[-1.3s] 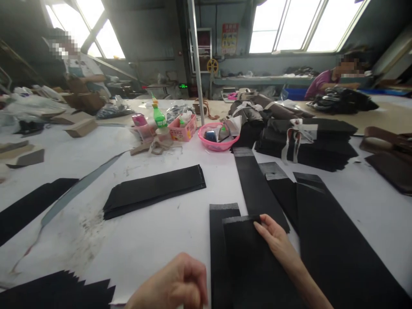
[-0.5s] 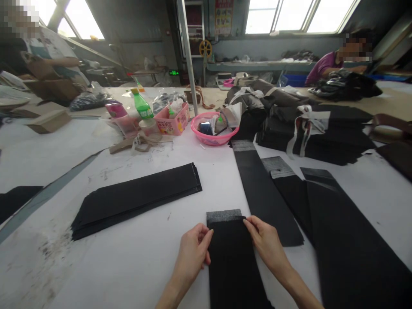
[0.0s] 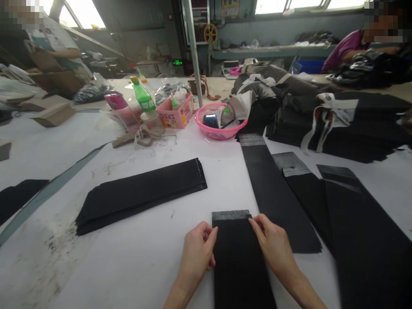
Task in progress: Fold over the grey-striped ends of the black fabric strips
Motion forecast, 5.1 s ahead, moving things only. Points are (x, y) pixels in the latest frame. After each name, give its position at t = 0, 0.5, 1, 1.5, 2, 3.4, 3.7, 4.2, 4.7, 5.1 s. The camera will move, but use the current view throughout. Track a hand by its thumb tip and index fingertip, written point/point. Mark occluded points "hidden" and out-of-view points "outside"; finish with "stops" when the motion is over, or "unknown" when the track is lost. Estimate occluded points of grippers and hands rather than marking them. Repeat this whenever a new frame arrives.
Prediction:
black fabric strip with narrow grey end: (240, 268) (239, 266) (240, 263) (241, 262) (240, 264) (242, 272) (241, 273) (243, 281) (244, 285) (243, 285)
left hand: (218, 227)/(215, 240) (217, 226)/(214, 240) (218, 226)/(214, 240) (218, 226)/(214, 241) (217, 226)/(214, 240) (217, 227)/(214, 239) (213, 229)/(209, 231) (221, 233)/(231, 219) (214, 233)/(227, 223) (218, 223)/(219, 218)
right hand: (250, 219)/(253, 228) (249, 218)/(253, 228) (250, 218)/(254, 228) (250, 218)/(254, 227) (248, 218)/(253, 227) (249, 218)/(253, 226) (250, 219)/(254, 222) (245, 225)/(240, 222) (246, 216)/(245, 215) (235, 216)/(234, 213)

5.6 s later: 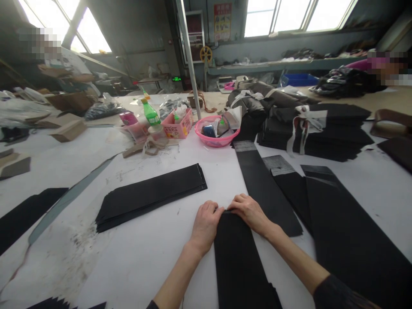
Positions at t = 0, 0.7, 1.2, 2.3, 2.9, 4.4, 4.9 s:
left hand: (220, 215)/(225, 210) (221, 217)/(227, 208) (222, 218)/(227, 209) (219, 219)/(228, 209) (220, 219)/(228, 210) (211, 219)/(217, 212) (205, 217)/(214, 211)
right hand: (232, 210)/(229, 210) (233, 212)/(228, 211) (234, 213)/(229, 212) (241, 212)/(238, 212) (243, 212)/(237, 210) (231, 217)/(219, 210) (231, 218)/(221, 211)

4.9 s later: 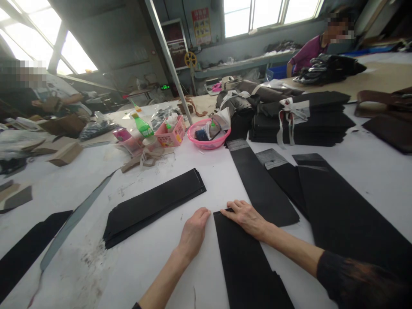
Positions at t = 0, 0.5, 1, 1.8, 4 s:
black fabric strip with narrow grey end: (246, 264) (250, 265) (248, 278) outside hidden
left hand: (206, 219)/(214, 211) (210, 223)/(217, 213) (209, 224)/(216, 217) (210, 222)/(212, 221) (232, 287)/(234, 279)
right hand: (230, 216)/(221, 211) (241, 214)/(233, 211) (229, 212)/(231, 210) (245, 205)/(240, 201) unknown

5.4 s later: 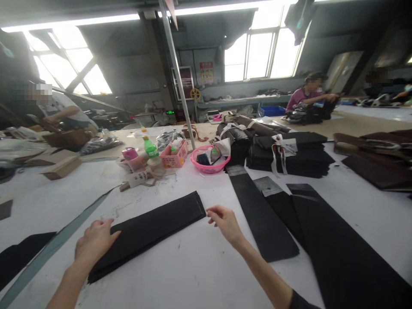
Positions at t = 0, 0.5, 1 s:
black fabric strip with narrow grey end: (149, 232) (157, 243) (157, 243)
left hand: (125, 225)/(119, 218) (243, 263)/(247, 253) (266, 248)/(266, 252)

